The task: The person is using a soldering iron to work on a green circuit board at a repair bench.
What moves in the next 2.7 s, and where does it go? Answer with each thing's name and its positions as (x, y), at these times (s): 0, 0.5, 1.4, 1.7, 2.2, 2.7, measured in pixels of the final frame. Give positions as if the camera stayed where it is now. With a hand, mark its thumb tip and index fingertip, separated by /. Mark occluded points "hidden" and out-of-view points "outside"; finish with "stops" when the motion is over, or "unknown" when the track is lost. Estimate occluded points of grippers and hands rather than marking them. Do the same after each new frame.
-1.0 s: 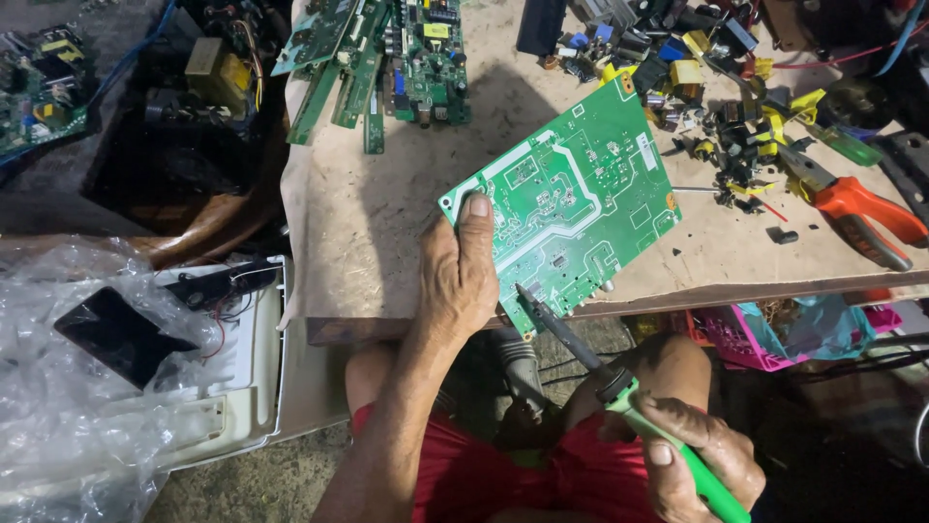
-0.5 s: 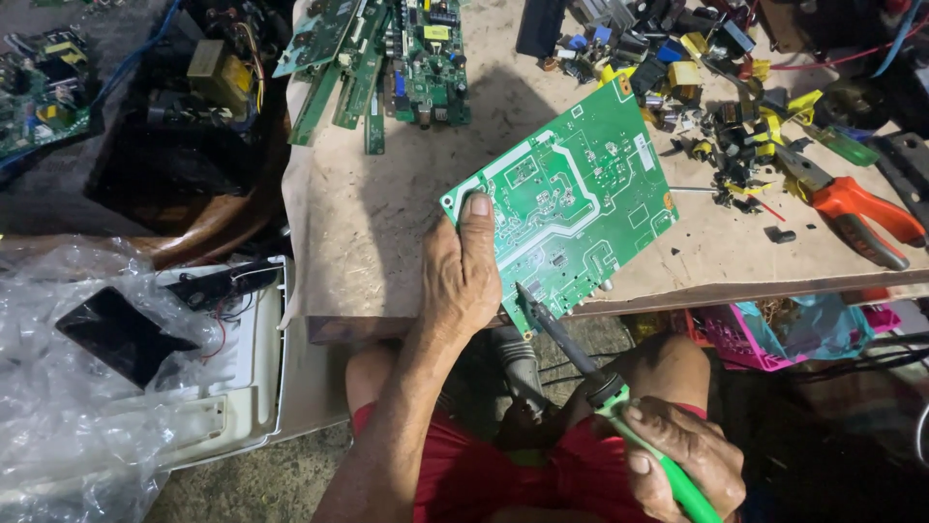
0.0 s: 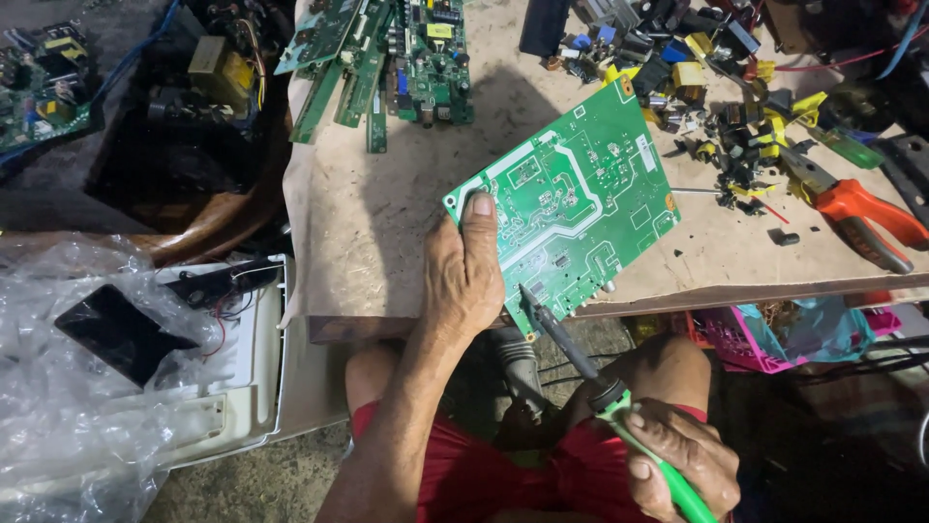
right hand: (642, 457)/(643, 421) (634, 445)/(632, 412) (634, 448)/(629, 417) (642, 434)/(636, 411) (640, 447)/(635, 413) (640, 445)/(631, 413)

